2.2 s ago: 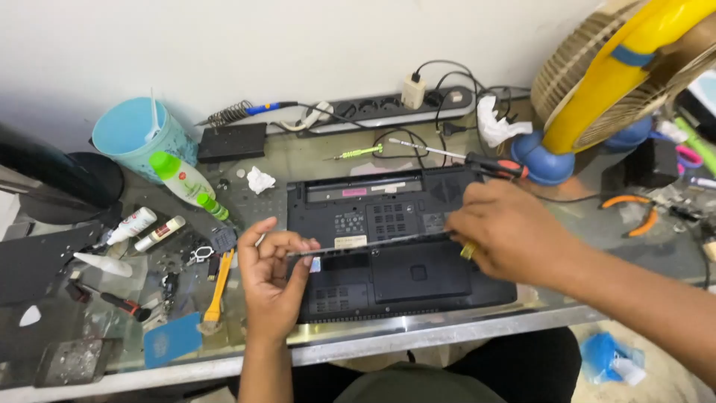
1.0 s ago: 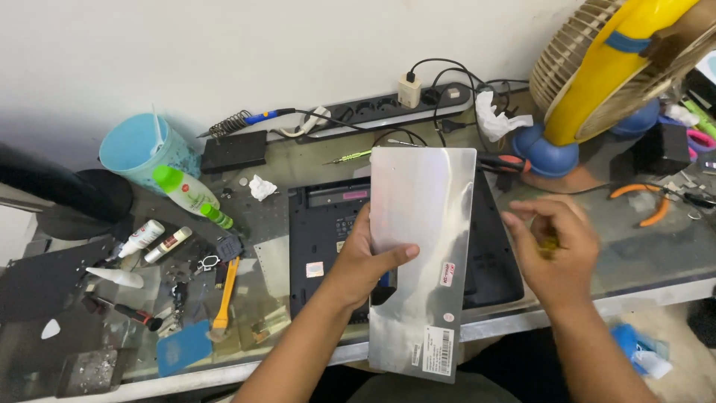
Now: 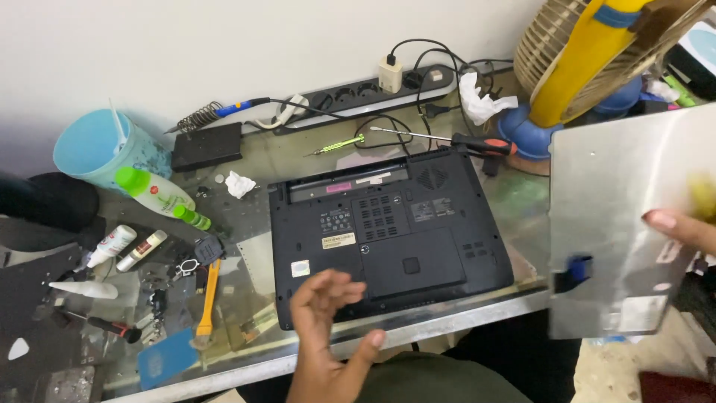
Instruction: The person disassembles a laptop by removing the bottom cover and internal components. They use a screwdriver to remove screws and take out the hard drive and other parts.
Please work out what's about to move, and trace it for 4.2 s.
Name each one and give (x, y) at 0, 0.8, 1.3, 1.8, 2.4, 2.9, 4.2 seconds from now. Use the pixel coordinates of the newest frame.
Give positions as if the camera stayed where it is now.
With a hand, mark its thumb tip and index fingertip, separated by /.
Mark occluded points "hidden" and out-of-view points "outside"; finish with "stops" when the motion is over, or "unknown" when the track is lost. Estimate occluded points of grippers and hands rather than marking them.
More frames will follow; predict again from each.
silver-backed laptop keyboard: (630, 224) (623, 247) (600, 221) (616, 224) (562, 219) stops
small yellow screwdriver: (703, 199) (594, 192) (565, 188) (559, 211) (521, 265) (489, 241) (359, 229)
left hand: (377, 327)/(330, 274) (351, 340)/(303, 297) (349, 347)/(321, 306) (294, 302)/(279, 276) (334, 328)/(277, 285) (323, 314)/(284, 285) (368, 320)/(291, 270)
right hand: (650, 213)/(639, 229) (585, 214)/(597, 216) (554, 216)/(553, 181) (529, 220)/(533, 205) (476, 289)/(505, 226) (479, 239)/(460, 244) (367, 235)/(345, 227)

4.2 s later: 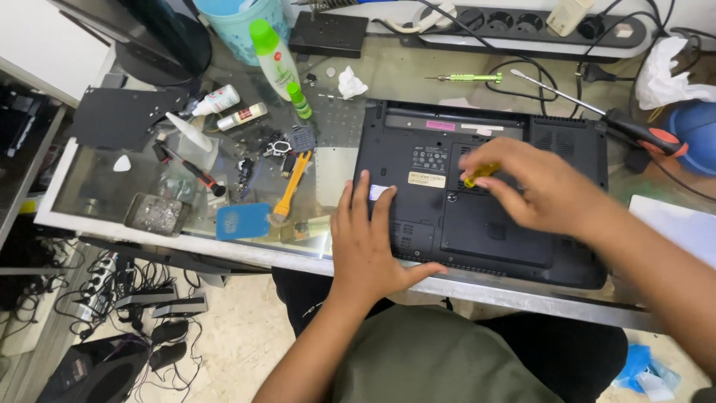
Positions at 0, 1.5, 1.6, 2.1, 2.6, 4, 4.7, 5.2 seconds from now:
small yellow screwdriver: (479, 174) (476, 180) (491, 170) (496, 170) (492, 171) (488, 174) (486, 172) (508, 174)
left hand: (446, 267)/(391, 189) (479, 187)/(482, 137) (477, 186)/(481, 135) (480, 188)/(480, 139) (481, 188)/(477, 134) (479, 187)/(474, 132) (478, 189)/(479, 133) (473, 244)/(463, 204)
right hand: (484, 183)/(465, 166) (470, 192)/(458, 166) (470, 177)/(470, 147) (481, 166)/(495, 149) (478, 174)/(498, 139) (474, 177)/(486, 140) (491, 170)/(484, 128) (497, 180)/(493, 137)

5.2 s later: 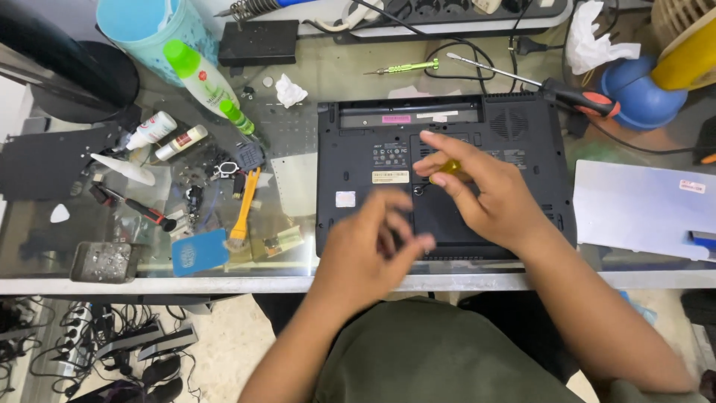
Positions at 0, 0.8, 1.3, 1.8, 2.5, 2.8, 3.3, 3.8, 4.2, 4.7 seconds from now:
small yellow screwdriver: (447, 168) (447, 209) (430, 228) (435, 226) (428, 223) (421, 232) (408, 232) (397, 232) (388, 232) (276, 203)
black hard drive cover: (459, 221) (459, 221) (459, 221) (459, 221) (459, 221) (459, 221) (454, 229) (450, 235) (448, 238) (441, 232)
left hand: (425, 243)/(408, 205) (410, 298)/(414, 247) (409, 299)/(417, 245) (416, 305)/(416, 242) (425, 235)/(412, 197) (437, 241)/(411, 195) (422, 247)/(403, 214) (409, 245)/(394, 214) (405, 245)/(360, 214) (287, 232)/(240, 209)
right hand: (438, 175)/(426, 134) (434, 219)/(439, 197) (418, 245)/(415, 209) (419, 252)/(444, 219) (410, 260)/(414, 234) (427, 225)/(417, 222) (434, 234)/(402, 236) (442, 237)/(385, 239) (435, 260)/(405, 222) (417, 268)/(410, 226)

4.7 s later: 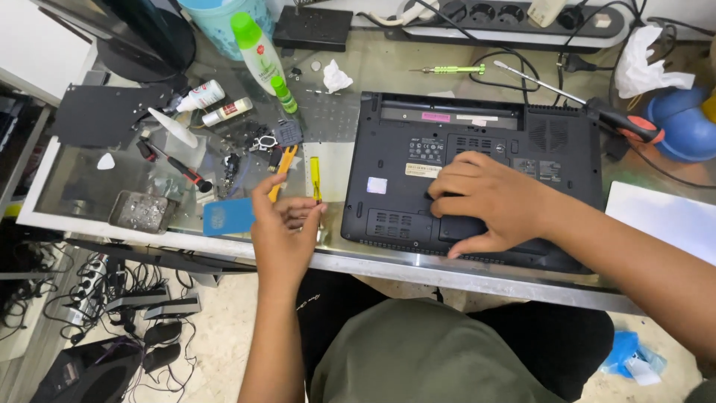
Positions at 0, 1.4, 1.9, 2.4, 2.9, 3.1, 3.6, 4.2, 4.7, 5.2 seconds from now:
small yellow screwdriver: (315, 179) hidden (288, 140) (218, 134) (286, 194) (299, 196) (517, 89) (542, 106) (534, 112) (535, 111)
black hard drive cover: (475, 226) (521, 210) (452, 183) (298, 174) (261, 170) stops
orange plastic scraper brush: (283, 168) (260, 143) (235, 135) (232, 152) stops
small dark square part: (289, 133) (266, 115) (258, 106) stops
left hand: (322, 208)/(282, 179) (314, 156)/(313, 121) (280, 155)/(296, 122) (223, 143)/(127, 104) (295, 203)/(269, 161) (305, 205)/(285, 165) (507, 153)/(500, 57) (444, 112)/(447, 95) stops
right hand: (444, 260)/(441, 220) (483, 223)/(519, 204) (395, 154)/(424, 133) (304, 127)/(303, 128) (275, 131)/(270, 111) (362, 105)/(349, 91) (525, 87)/(519, 83) (545, 107)/(555, 90) (529, 109)/(537, 92) (533, 111)/(542, 93)

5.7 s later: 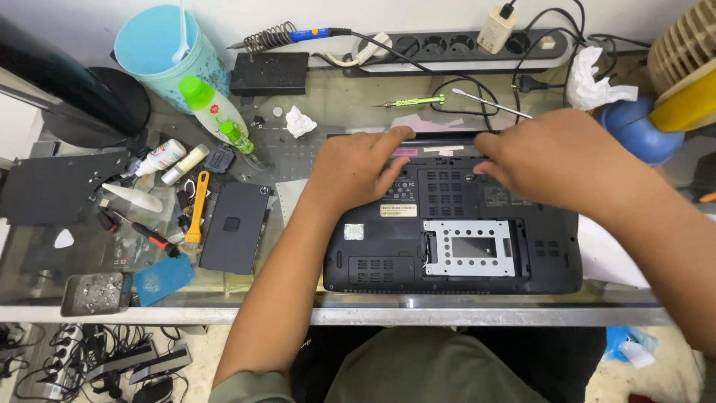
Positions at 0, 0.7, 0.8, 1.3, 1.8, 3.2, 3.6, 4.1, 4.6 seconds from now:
small yellow screwdriver: (481, 166) (485, 168) (486, 168) (485, 167) hidden (508, 159) (497, 155) stops
left hand: (402, 155)/(406, 135) (403, 164)/(404, 142) (403, 164)/(404, 141) (423, 181)/(430, 138) (487, 179)/(497, 120) (496, 171)/(496, 135) (488, 173)/(499, 131) stops
right hand: (483, 168)/(510, 158) (486, 169)/(520, 155) (491, 171)/(518, 154) (481, 169)/(504, 159) (500, 170)/(493, 157) (490, 162)/(525, 126) (494, 150)/(495, 133) (483, 163)/(492, 141) (479, 165)/(499, 140)

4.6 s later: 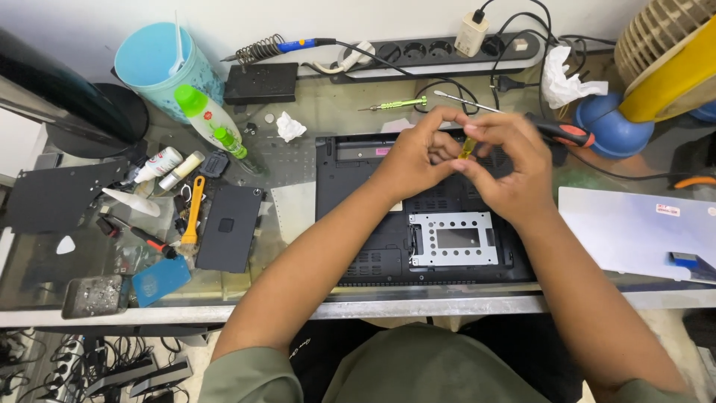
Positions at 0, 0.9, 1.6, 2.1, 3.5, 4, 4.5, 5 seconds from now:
small yellow screwdriver: (467, 149) (467, 143) (484, 167) (482, 167) (479, 172) (470, 178) stops
left hand: (465, 165)/(467, 123) (472, 167)/(464, 115) (443, 179)/(480, 153) (450, 186)/(467, 178) (464, 183)/(482, 176) (462, 184)/(482, 178) (462, 181)/(486, 172) (468, 182)/(479, 180)
right hand: (450, 156)/(466, 132) (462, 146)/(463, 126) (477, 173)/(488, 144) (476, 173)/(484, 147) (467, 171)/(485, 163) (462, 173)/(469, 167) (467, 171)/(469, 168) (468, 177)/(478, 166)

